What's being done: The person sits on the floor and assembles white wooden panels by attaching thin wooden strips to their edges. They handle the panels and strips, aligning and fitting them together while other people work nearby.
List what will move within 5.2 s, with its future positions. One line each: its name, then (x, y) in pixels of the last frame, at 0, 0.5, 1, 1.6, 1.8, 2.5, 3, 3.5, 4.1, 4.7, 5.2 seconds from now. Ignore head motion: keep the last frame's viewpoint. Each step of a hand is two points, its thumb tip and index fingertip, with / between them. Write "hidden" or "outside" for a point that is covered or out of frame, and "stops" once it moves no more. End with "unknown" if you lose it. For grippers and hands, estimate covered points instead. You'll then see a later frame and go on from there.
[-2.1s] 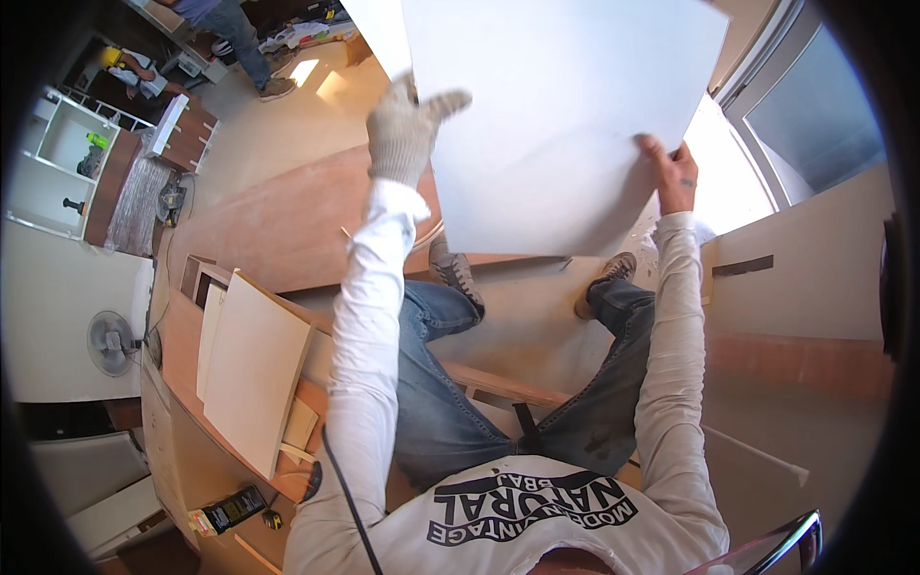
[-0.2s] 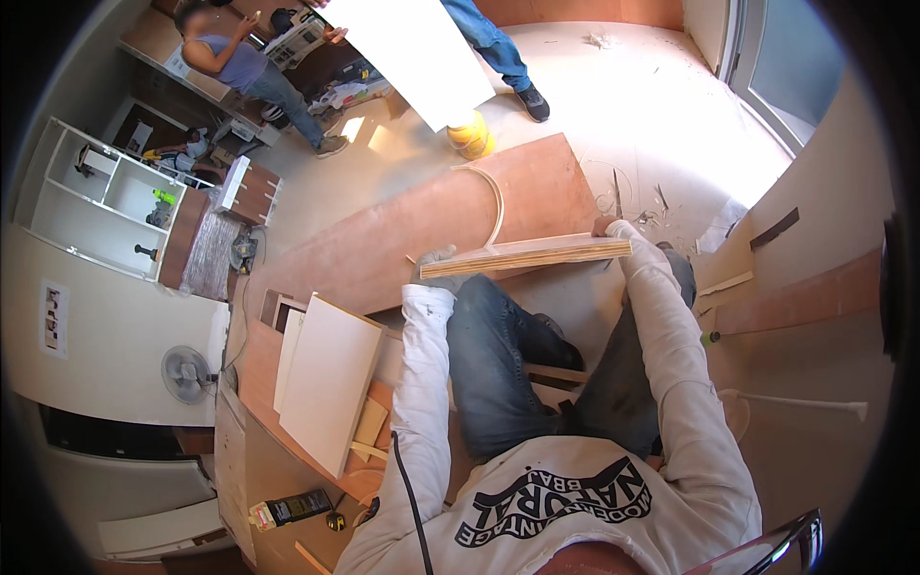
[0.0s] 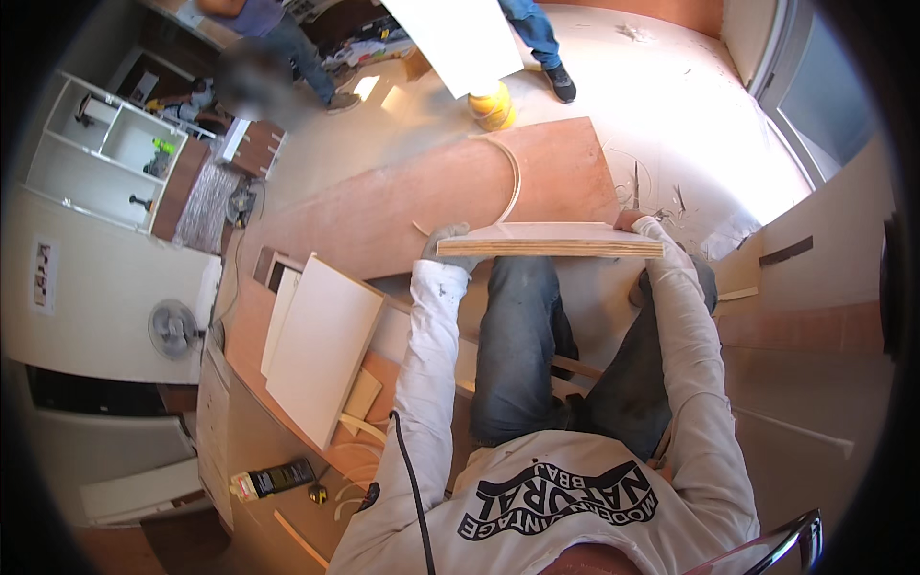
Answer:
white laminated plywood panel: (549, 240) (588, 219) (590, 215) (555, 234) stops
white edge banding strip: hidden (412, 388) (420, 364) (455, 224) (523, 229) (539, 210) (531, 210) (526, 221) (546, 227) (576, 229) (571, 229)
left hand: (483, 244)/(470, 233) (459, 229)/(480, 225) (437, 376)/(420, 355) (428, 275)/(428, 236) (521, 259)/(523, 206) (430, 258)/(430, 230) (470, 248)/(470, 215) (435, 244)/(433, 212) (440, 258)/(444, 242) stops
right hand: (614, 230)/(618, 233) (623, 225)/(627, 221) (638, 195)/(642, 198) (584, 235)/(555, 165) (597, 246)/(575, 175) (665, 206)/(649, 190) (662, 206)/(648, 186) (658, 213)/(654, 190) (657, 222)/(649, 202) (667, 225)/(661, 206) (664, 226)/(659, 210)

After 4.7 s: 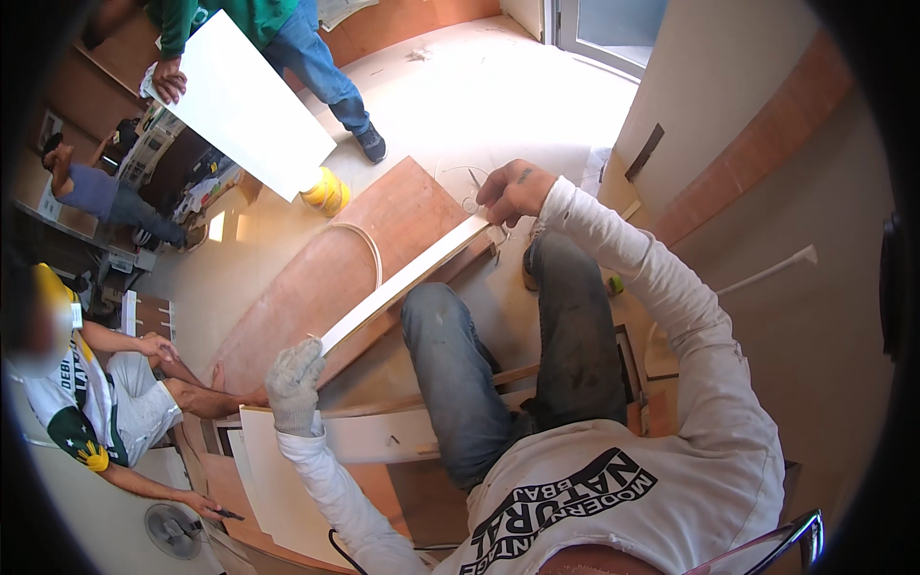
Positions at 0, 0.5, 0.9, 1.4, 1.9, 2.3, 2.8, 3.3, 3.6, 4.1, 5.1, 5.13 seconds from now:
left hand: (320, 366)/(316, 350) (321, 365)/(318, 348) (321, 364)/(318, 348) (323, 365)/(319, 351) (323, 363)/(323, 350) (324, 363)/(325, 349) (326, 359)/(326, 345) (331, 366)/(323, 350) (337, 358)/(325, 350) (415, 288)/(408, 278) (473, 240)/(466, 235) (471, 240)/(465, 235)
right hand: (495, 218)/(484, 203) (495, 219)/(485, 207) (494, 218)/(485, 209) (494, 216)/(484, 210) (502, 212)/(489, 206) (504, 204)/(491, 201) (503, 206)/(493, 200) (506, 206)/(494, 201) (501, 209)/(489, 202) (499, 218)/(481, 201) (487, 235)/(471, 216) (487, 234)/(470, 216)

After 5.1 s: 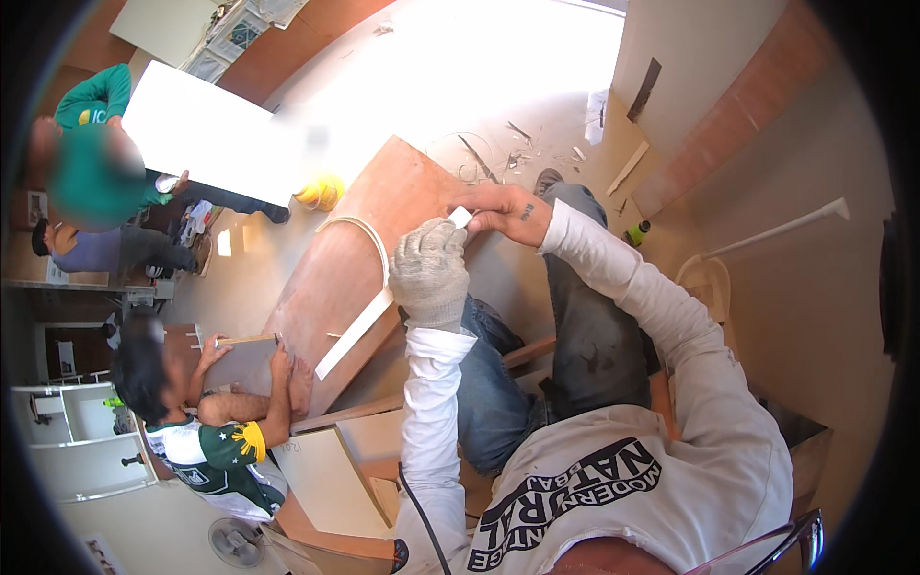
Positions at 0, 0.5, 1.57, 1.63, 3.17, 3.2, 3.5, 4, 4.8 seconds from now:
white laminated plywood panel: (340, 353) (340, 353) (340, 353) (340, 353) (337, 266) (342, 257) (327, 280) (347, 241) (331, 255)
white edge banding strip: (384, 300) (391, 295) (399, 282) (394, 288) (349, 231) (352, 226) (336, 241) (334, 225) (327, 232)
left hand: (457, 235)/(449, 231) (463, 236)/(448, 217) (393, 303)/(371, 290) (390, 312)/(365, 301) (309, 303)/(288, 289) (316, 297)/(289, 287) (312, 303)/(286, 294) (317, 264)/(309, 237) (407, 147)/(397, 143)
right hand: (475, 223)/(454, 206) (485, 202)/(459, 192) (469, 217)/(430, 210) (471, 215)/(430, 211) (328, 304)/(305, 281) (335, 293)/(311, 270) (413, 181)/(388, 146) (390, 192)/(395, 153) (406, 191)/(394, 164)

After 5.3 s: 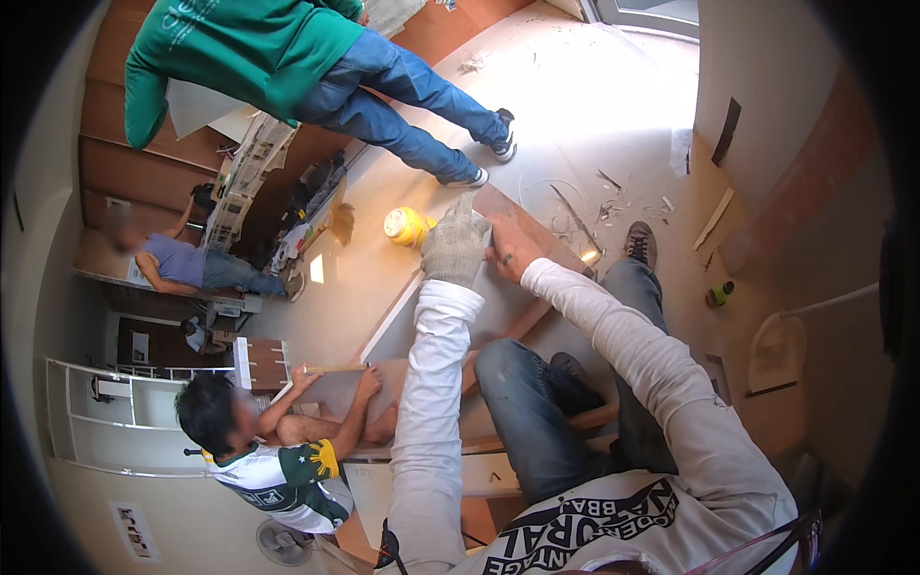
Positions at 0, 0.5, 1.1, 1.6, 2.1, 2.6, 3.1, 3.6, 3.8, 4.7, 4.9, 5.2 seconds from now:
white laminated plywood panel: (471, 295) (465, 301) (430, 319) (467, 291) (472, 285) (468, 289) (467, 292) (457, 301) (448, 313) (445, 302) (466, 297) (447, 303)
white edge banding strip: (407, 292) (395, 313) (417, 286) (422, 278) (418, 281) (415, 279) (418, 278) (418, 278) (421, 282) (415, 283) (399, 300) (415, 275)
left hand: (484, 225)/(465, 199) (463, 240)/(451, 223) (481, 217)/(482, 213) (425, 292)/(403, 280) (436, 294)/(390, 279) (436, 287)/(391, 269) (413, 322)/(382, 298) (411, 328)/(384, 305) (444, 297)/(403, 266) (485, 228)/(461, 216) (460, 255)/(436, 234) (409, 324)/(382, 298)
right hand: (484, 251)/(481, 219) (481, 253)/(477, 221) (493, 238)/(481, 212) (502, 234)/(494, 203) (502, 233)/(496, 201) (503, 227)/(496, 195) (502, 229)/(496, 199) (489, 244)/(487, 209) (485, 255)/(478, 214) (506, 225)/(499, 204) (494, 234)/(490, 207) (482, 242)/(479, 207)

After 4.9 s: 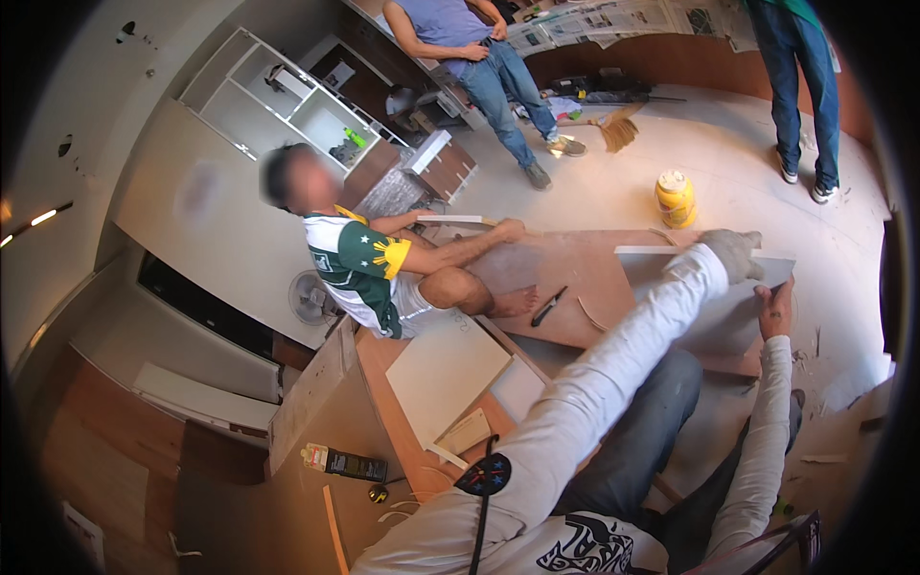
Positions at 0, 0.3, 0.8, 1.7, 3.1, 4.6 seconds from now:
white edge banding strip: (683, 250) (707, 248) (704, 247) hidden (697, 249) (719, 241)
left hand: (757, 277)/(750, 241) (670, 273)/(666, 232) (642, 272)/(640, 228) unknown
right hand: (765, 286)/(781, 266) (759, 282)/(780, 258) (764, 285)/(786, 264) (770, 281)/(792, 264) (765, 267)/(771, 228) (768, 290)/(784, 279)

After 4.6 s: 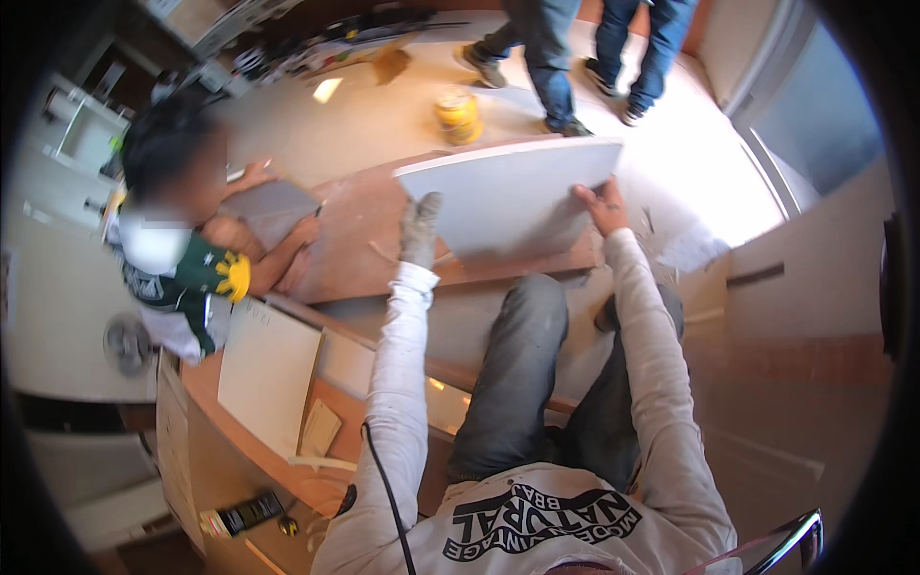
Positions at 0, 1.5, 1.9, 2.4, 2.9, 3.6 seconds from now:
white laminated plywood panel: (510, 198) (471, 187) (529, 197) (227, 190) (161, 505) (246, 426)
white edge banding strip: (506, 148) (462, 142) (529, 140) (327, 230) hidden (138, 432)
left hand: (442, 198)/(430, 188) (410, 206)/(420, 203) (470, 241)/(457, 232) (214, 473)/(183, 396) (254, 550)/(232, 510) (312, 488)/(318, 486)
right hand: (577, 186)/(592, 173) (550, 194)/(570, 172) (593, 202)/(605, 182) outside unknown

